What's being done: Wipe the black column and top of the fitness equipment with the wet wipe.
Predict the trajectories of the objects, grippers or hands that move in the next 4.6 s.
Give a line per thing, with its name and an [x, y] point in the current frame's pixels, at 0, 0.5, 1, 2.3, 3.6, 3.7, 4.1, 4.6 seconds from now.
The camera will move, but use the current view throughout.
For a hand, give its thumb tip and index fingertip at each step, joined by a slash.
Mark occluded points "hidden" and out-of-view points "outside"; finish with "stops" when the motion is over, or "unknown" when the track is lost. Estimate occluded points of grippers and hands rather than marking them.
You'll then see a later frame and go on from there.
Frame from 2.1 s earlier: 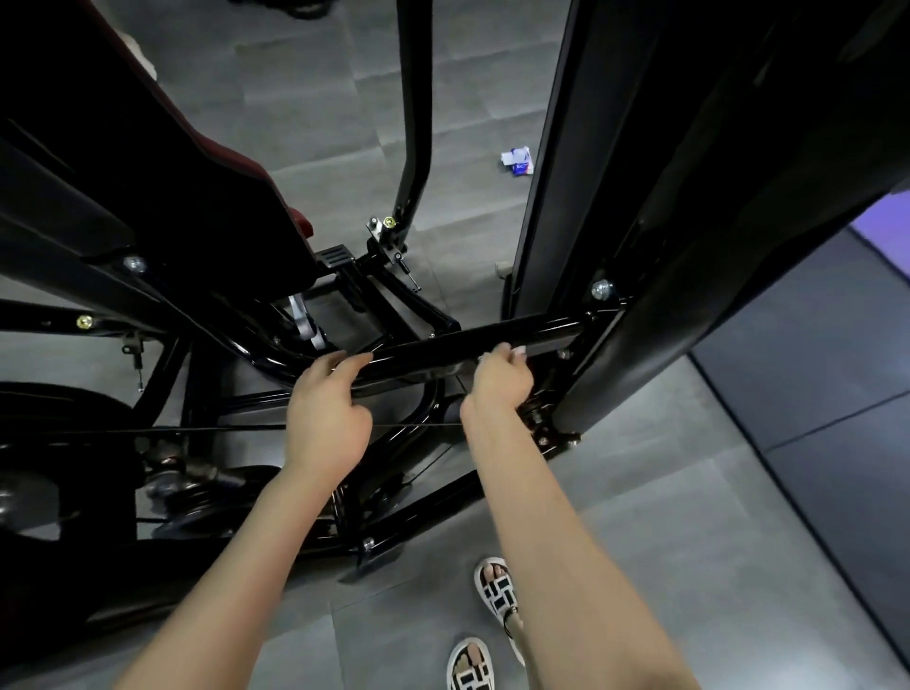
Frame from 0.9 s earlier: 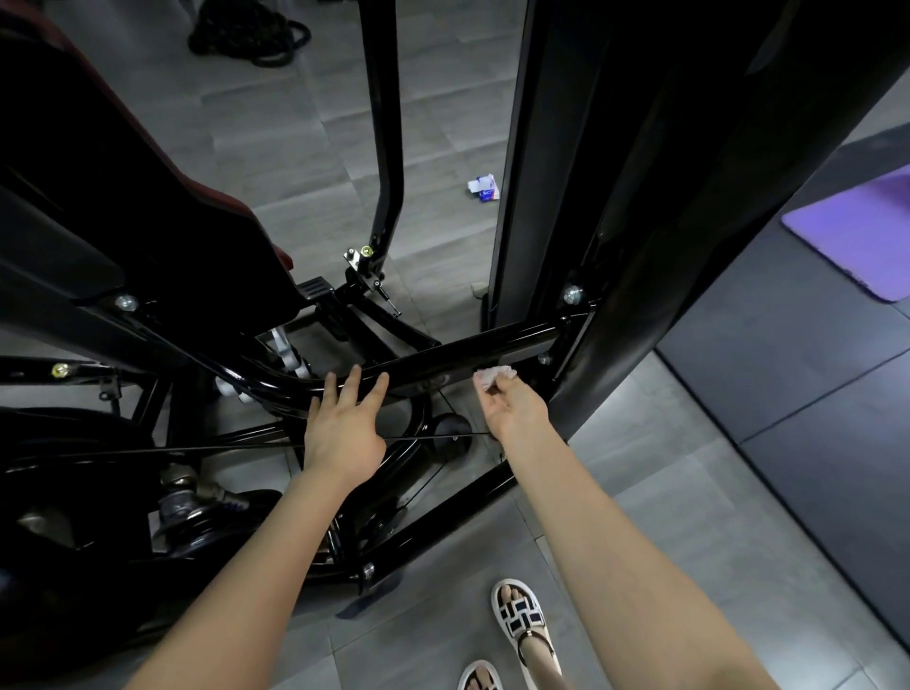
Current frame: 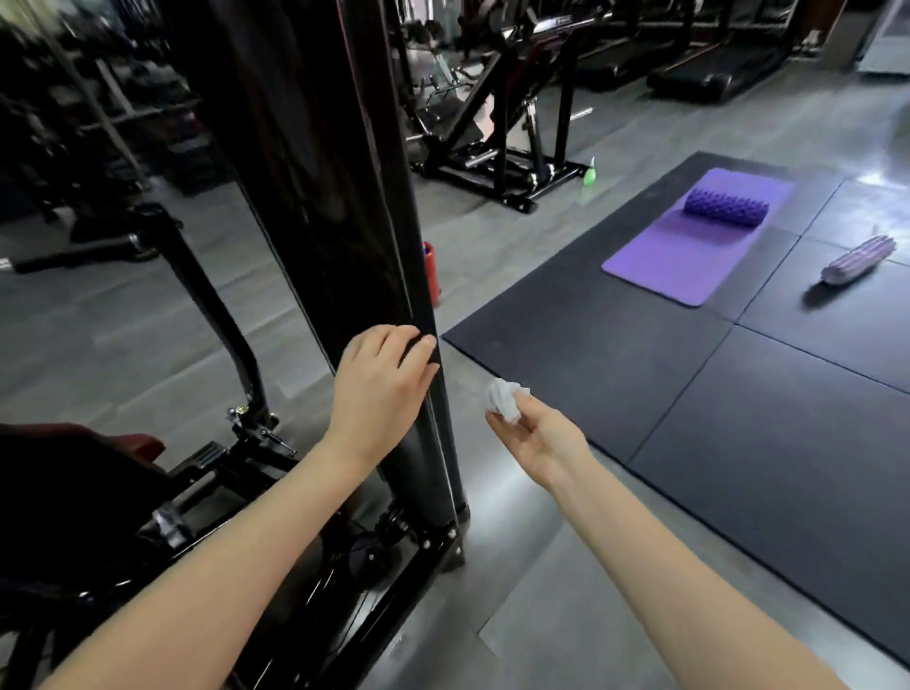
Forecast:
white wet wipe: [503, 398] [560, 310] [496, 198] outside outside outside outside outside
left hand: [427, 358]/[422, 339] [435, 279]/[400, 243] [413, 174]/[408, 141] outside outside outside outside outside
right hand: [509, 397]/[501, 392] [569, 311]/[555, 313] [493, 207]/[499, 205] outside outside outside outside outside

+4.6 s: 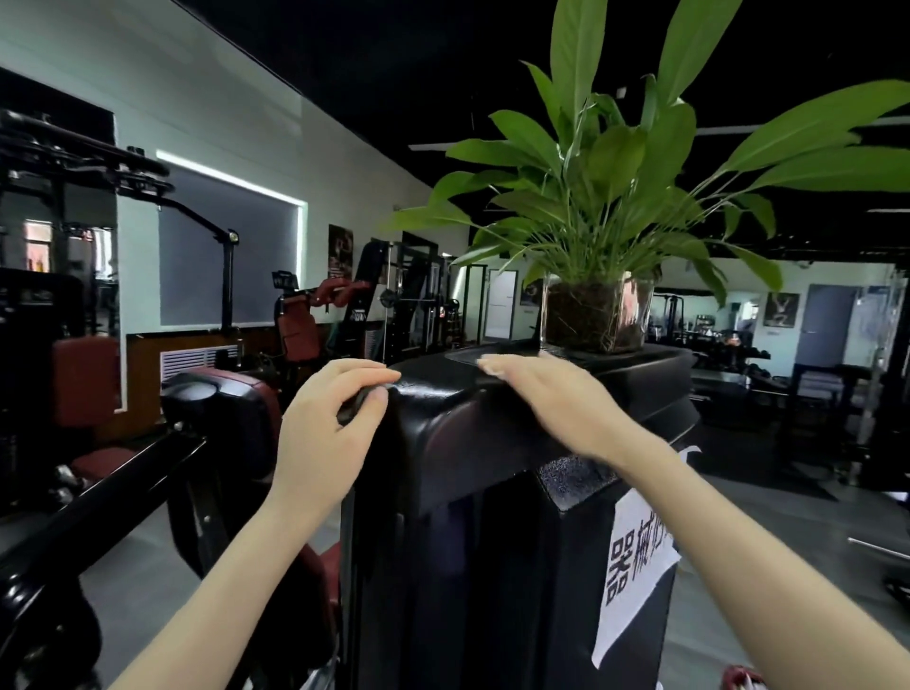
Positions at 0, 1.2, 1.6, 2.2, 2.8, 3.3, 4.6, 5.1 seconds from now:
white wet wipe: [488, 363] [504, 357] [493, 360] [473, 355] [516, 362] [487, 350] [483, 356] [520, 362]
left hand: [381, 387]/[403, 373] [480, 354]/[474, 334] [480, 352]/[483, 343] [479, 352]/[478, 339] [479, 353]/[476, 339] [478, 353]/[480, 342] [433, 361]/[446, 325] [412, 366]/[436, 339]
right hand: [494, 364]/[465, 364] [489, 349]/[493, 378] [500, 366]/[474, 359] [501, 361]/[476, 362] [531, 358]/[503, 345] [514, 364]/[486, 363] [508, 356]/[465, 330] [531, 365]/[508, 359]

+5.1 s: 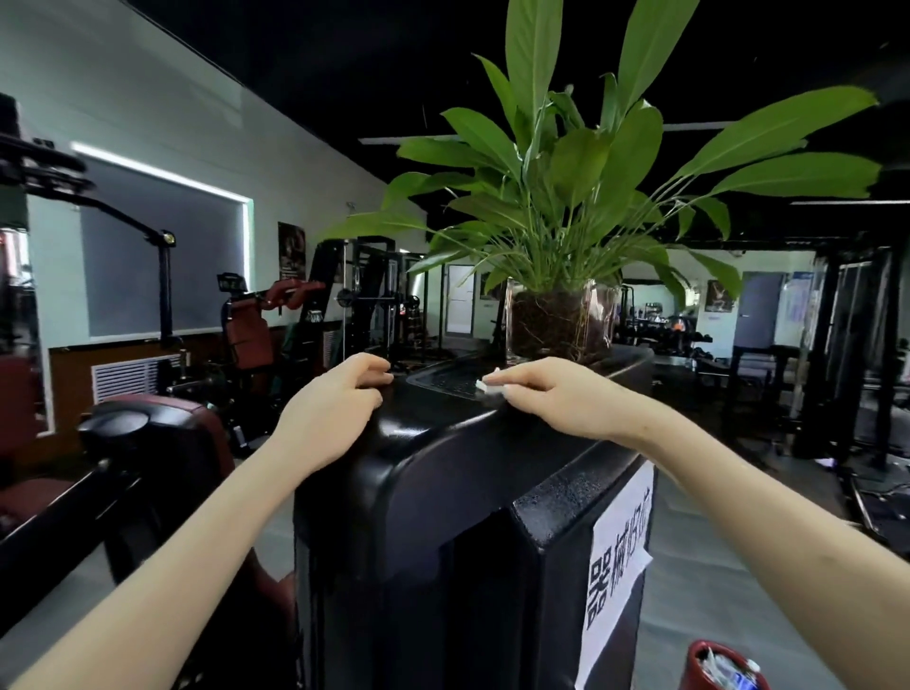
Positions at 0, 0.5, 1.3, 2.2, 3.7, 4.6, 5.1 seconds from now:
white wet wipe: [489, 384] [385, 389] [294, 450] [430, 478] [604, 424] [620, 355] [650, 368]
left hand: [370, 394]/[396, 362] [318, 436]/[335, 381] [207, 565]/[231, 504] [413, 442]/[424, 405] [591, 403]/[560, 394] [609, 382]/[588, 378] [619, 385]/[593, 374]
right hand: [501, 388]/[476, 380] [393, 389]/[363, 388] [333, 535]/[333, 515] [414, 587]/[412, 505] [605, 417]/[604, 396] [607, 397]/[609, 354] [643, 399]/[627, 365]

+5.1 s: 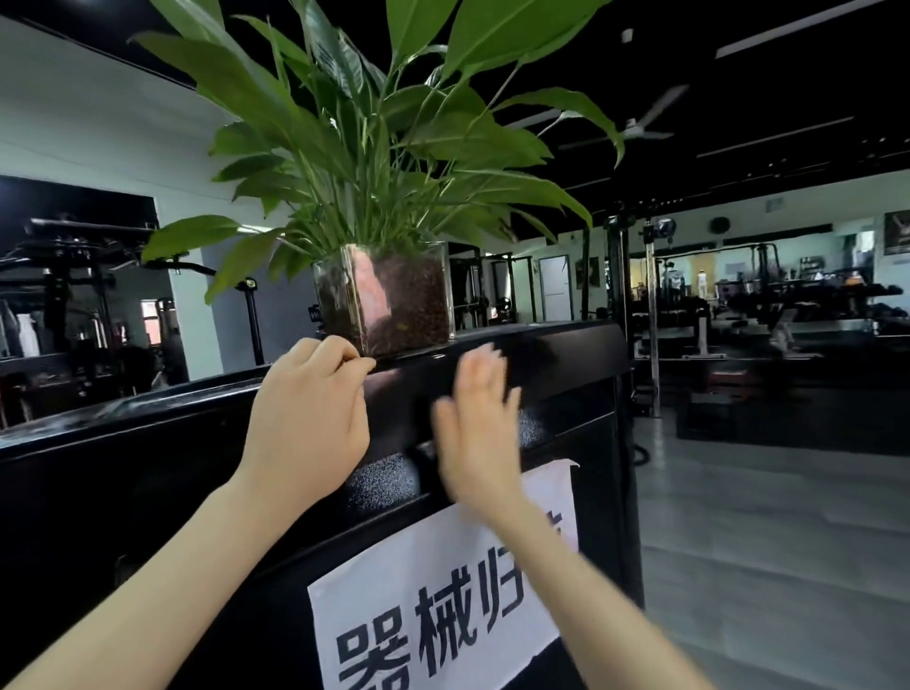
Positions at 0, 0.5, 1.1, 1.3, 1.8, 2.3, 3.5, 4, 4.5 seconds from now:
white wet wipe: [488, 350] [505, 367] [573, 323] [613, 333] [626, 335] hidden [532, 329] [505, 331] [489, 337]
left hand: [355, 382]/[362, 369] [424, 373]/[434, 365] [493, 353]/[496, 348] [502, 350]/[507, 345] [517, 350]/[518, 339] [507, 344]/[512, 343] [508, 335]/[511, 344] [493, 354]/[496, 351] [495, 346]/[497, 351]
right hand: [453, 395]/[475, 348] [459, 401]/[483, 357] [551, 354]/[565, 317] [591, 344]/[604, 327] [610, 345]/[618, 333] [542, 302]/[531, 325] [523, 329]/[526, 328] [502, 333]/[497, 330] [488, 339]/[490, 338]

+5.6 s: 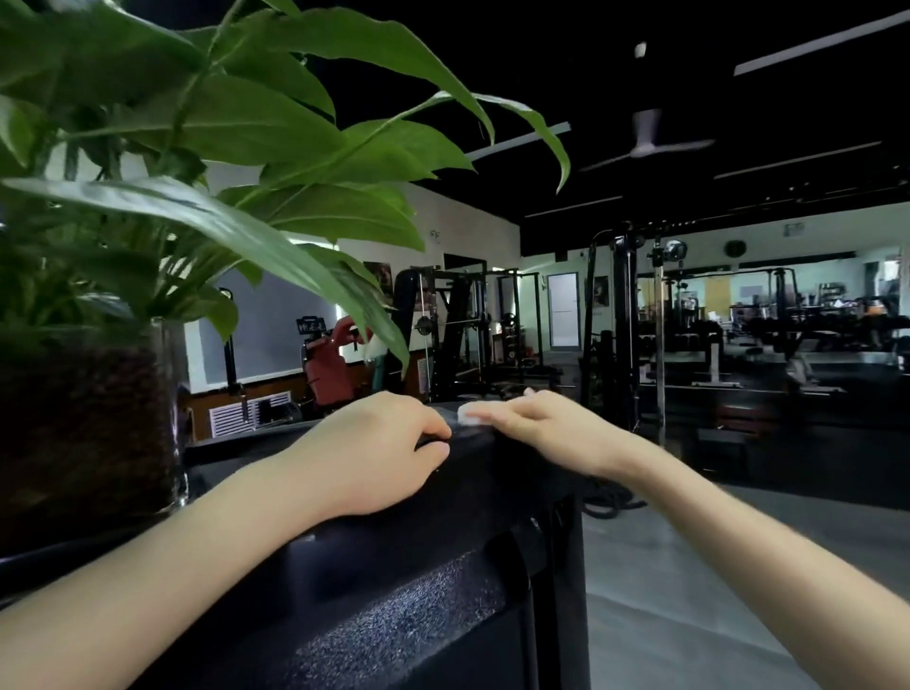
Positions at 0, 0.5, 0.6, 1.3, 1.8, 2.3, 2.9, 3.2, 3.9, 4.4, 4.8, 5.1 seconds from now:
white wet wipe: [471, 414] [461, 399] [475, 400] [397, 478] [444, 464] [434, 487] [443, 481] [433, 491] [461, 526] [564, 492] [524, 441] [574, 453]
left hand: [456, 427]/[467, 419] [438, 459]/[451, 426] [425, 470]/[448, 425] [327, 440]/[410, 414] [233, 504]/[330, 457] [215, 533]/[327, 439] [196, 542]/[327, 445] [179, 513]/[298, 407] [243, 536]/[341, 490] [439, 461]/[477, 407] [428, 441]/[474, 372] [466, 444]/[495, 411]
right hand: [478, 413]/[462, 417] [460, 399]/[454, 406] [470, 396]/[468, 406] [401, 543]/[391, 467] [435, 498]/[443, 442] [439, 490]/[437, 452] [442, 450]/[452, 441] [433, 460]/[425, 456] [460, 505]/[464, 485] [568, 476]/[566, 474] [522, 447]/[515, 434] [571, 459]/[568, 446]

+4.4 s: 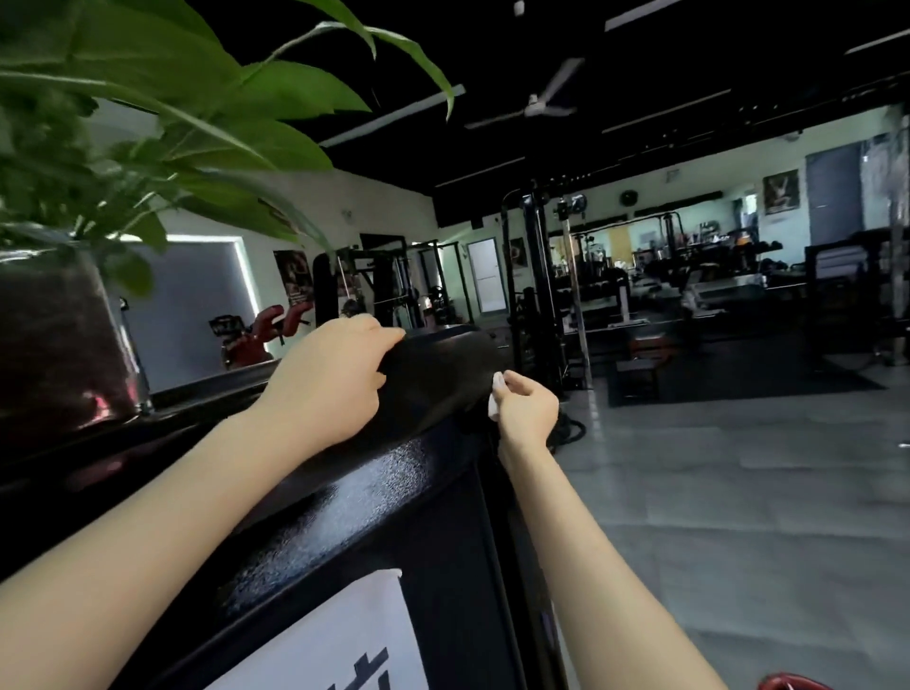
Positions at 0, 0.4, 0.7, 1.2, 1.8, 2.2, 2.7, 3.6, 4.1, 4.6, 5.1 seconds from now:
white wet wipe: [495, 393] [452, 347] [497, 357] [465, 441] [483, 643] outside outside outside outside outside outside
left hand: [381, 362]/[406, 315] [368, 350]/[398, 287] [402, 350]/[423, 320] [400, 382]/[422, 366] [317, 587]/[353, 554] outside outside unknown
right hand: [496, 378]/[495, 378] [452, 352]/[444, 342] [496, 362]/[493, 353] [472, 492]/[461, 449] outside/[477, 637] outside outside outside unknown

